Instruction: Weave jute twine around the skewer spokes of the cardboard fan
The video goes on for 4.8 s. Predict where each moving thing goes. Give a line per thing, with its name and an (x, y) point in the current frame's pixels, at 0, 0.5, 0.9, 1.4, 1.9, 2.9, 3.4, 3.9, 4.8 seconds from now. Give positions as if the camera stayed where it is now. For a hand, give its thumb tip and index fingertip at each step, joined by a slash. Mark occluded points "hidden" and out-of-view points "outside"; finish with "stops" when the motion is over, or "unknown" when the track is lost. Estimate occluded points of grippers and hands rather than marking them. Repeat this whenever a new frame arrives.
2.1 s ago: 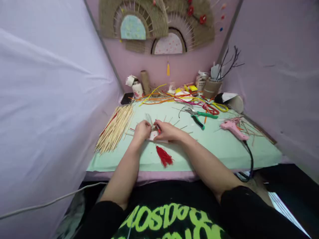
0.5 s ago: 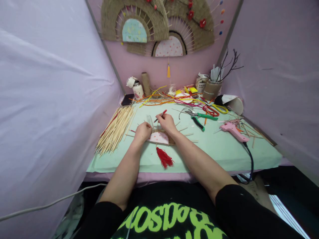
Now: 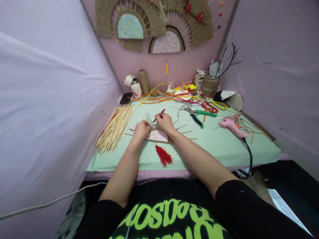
red pen: (159, 115) (159, 116) (159, 115) (160, 115) (159, 116) (160, 130) (161, 118) (161, 118) (162, 115)
left hand: (149, 127)/(150, 127) (149, 127)/(150, 127) (149, 127)/(150, 128) (149, 127)/(150, 128) (149, 127)/(150, 128) (147, 122)/(147, 121) (149, 124)/(150, 123) (149, 124)/(150, 124) (149, 124)/(148, 119)
right hand: (157, 114)/(155, 120) (156, 116)/(155, 121) (156, 116)/(155, 121) (157, 115)/(155, 121) (156, 116)/(155, 121) (157, 142)/(156, 130) (157, 119)/(154, 118) (158, 119)/(155, 119) (158, 115)/(155, 115)

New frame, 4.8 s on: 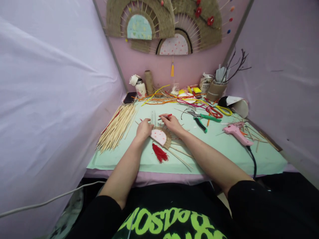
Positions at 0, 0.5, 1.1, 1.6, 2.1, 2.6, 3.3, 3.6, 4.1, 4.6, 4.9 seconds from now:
clear plastic ruler: (153, 118) (153, 118) (153, 118) (153, 118) (154, 118) (153, 118) (154, 118) (153, 119) (153, 118) (145, 116) (147, 117)
red pen: (165, 117) (165, 118) (166, 118) (165, 119) (166, 119) (166, 118) (166, 118) (166, 118) (168, 115) (168, 121) (165, 129)
left hand: (152, 125)/(150, 120) (152, 125)/(151, 120) (152, 125)/(151, 121) (152, 125)/(150, 121) (152, 125)/(150, 121) (152, 125)/(150, 121) (152, 125)/(151, 121) (152, 125)/(151, 121) (152, 124)/(150, 120) (144, 119)/(141, 116) (147, 122)/(144, 118)
right hand: (162, 116)/(159, 117) (161, 117)/(158, 119) (160, 118)/(158, 121) (160, 118)/(158, 122) (161, 118)/(159, 123) (160, 117)/(160, 124) (161, 118)/(159, 124) (161, 118)/(160, 124) (164, 114)/(161, 117) (163, 122)/(160, 120) (163, 144)/(161, 132)

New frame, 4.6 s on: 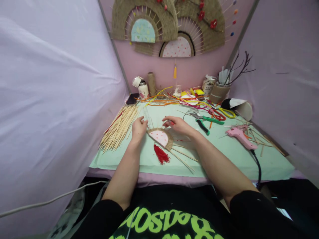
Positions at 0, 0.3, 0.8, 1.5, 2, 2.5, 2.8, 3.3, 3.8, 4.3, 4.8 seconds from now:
clear plastic ruler: (147, 117) (149, 117) (151, 119) (152, 119) (152, 120) (153, 119) (153, 120) (153, 119) (152, 119) (149, 115) (145, 114)
red pen: (169, 122) (167, 131) (167, 123) (165, 117) (164, 119) (164, 119) (164, 119) (164, 120) (163, 120) (163, 119) (164, 127)
left hand: (146, 120)/(143, 117) (149, 123)/(146, 119) (151, 124)/(148, 120) (151, 125)/(149, 121) (151, 126)/(149, 122) (151, 126)/(149, 122) (151, 126)/(150, 122) (151, 126)/(150, 122) (151, 126)/(150, 122) (149, 121)/(146, 117) (146, 118)/(142, 115)
right hand: (165, 123)/(162, 121) (164, 146)/(162, 133) (164, 130)/(162, 123) (161, 116)/(159, 118) (160, 119)/(158, 121) (160, 119)/(158, 122) (160, 119)/(158, 123) (160, 120)/(159, 124) (160, 119)/(158, 122) (163, 115)/(159, 114) (163, 143)/(159, 129)

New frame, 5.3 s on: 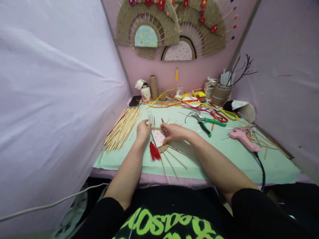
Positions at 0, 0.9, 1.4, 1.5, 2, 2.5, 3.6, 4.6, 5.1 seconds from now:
red pen: (165, 129) (166, 129) (166, 129) (166, 129) (166, 129) (163, 119) (159, 118) stops
right hand: (164, 144)/(162, 131) (163, 144)/(162, 131) (163, 144)/(163, 131) (163, 144)/(163, 131) (163, 144)/(163, 130) (160, 121)/(159, 119) (155, 116)/(153, 120) (158, 117)/(158, 120) (158, 117)/(158, 121)

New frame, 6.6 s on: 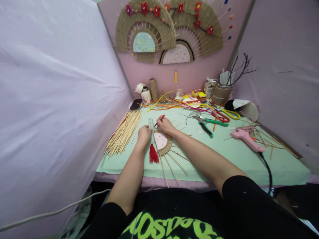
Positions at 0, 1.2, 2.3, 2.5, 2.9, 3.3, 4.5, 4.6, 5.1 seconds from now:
red pen: (160, 120) (164, 113) (165, 123) stops
right hand: (158, 120)/(158, 123) (161, 113)/(160, 116) (162, 123)/(161, 126) stops

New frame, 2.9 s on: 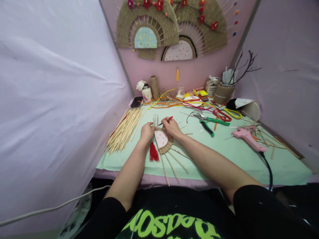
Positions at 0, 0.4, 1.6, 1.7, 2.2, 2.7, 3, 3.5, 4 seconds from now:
left hand: (155, 127)/(153, 123) (155, 126)/(153, 123) (155, 126)/(153, 123) (154, 126)/(152, 123) (155, 127)/(152, 124) (155, 127)/(152, 124) (155, 127)/(152, 123) (155, 127)/(152, 123) (151, 122)/(148, 118)

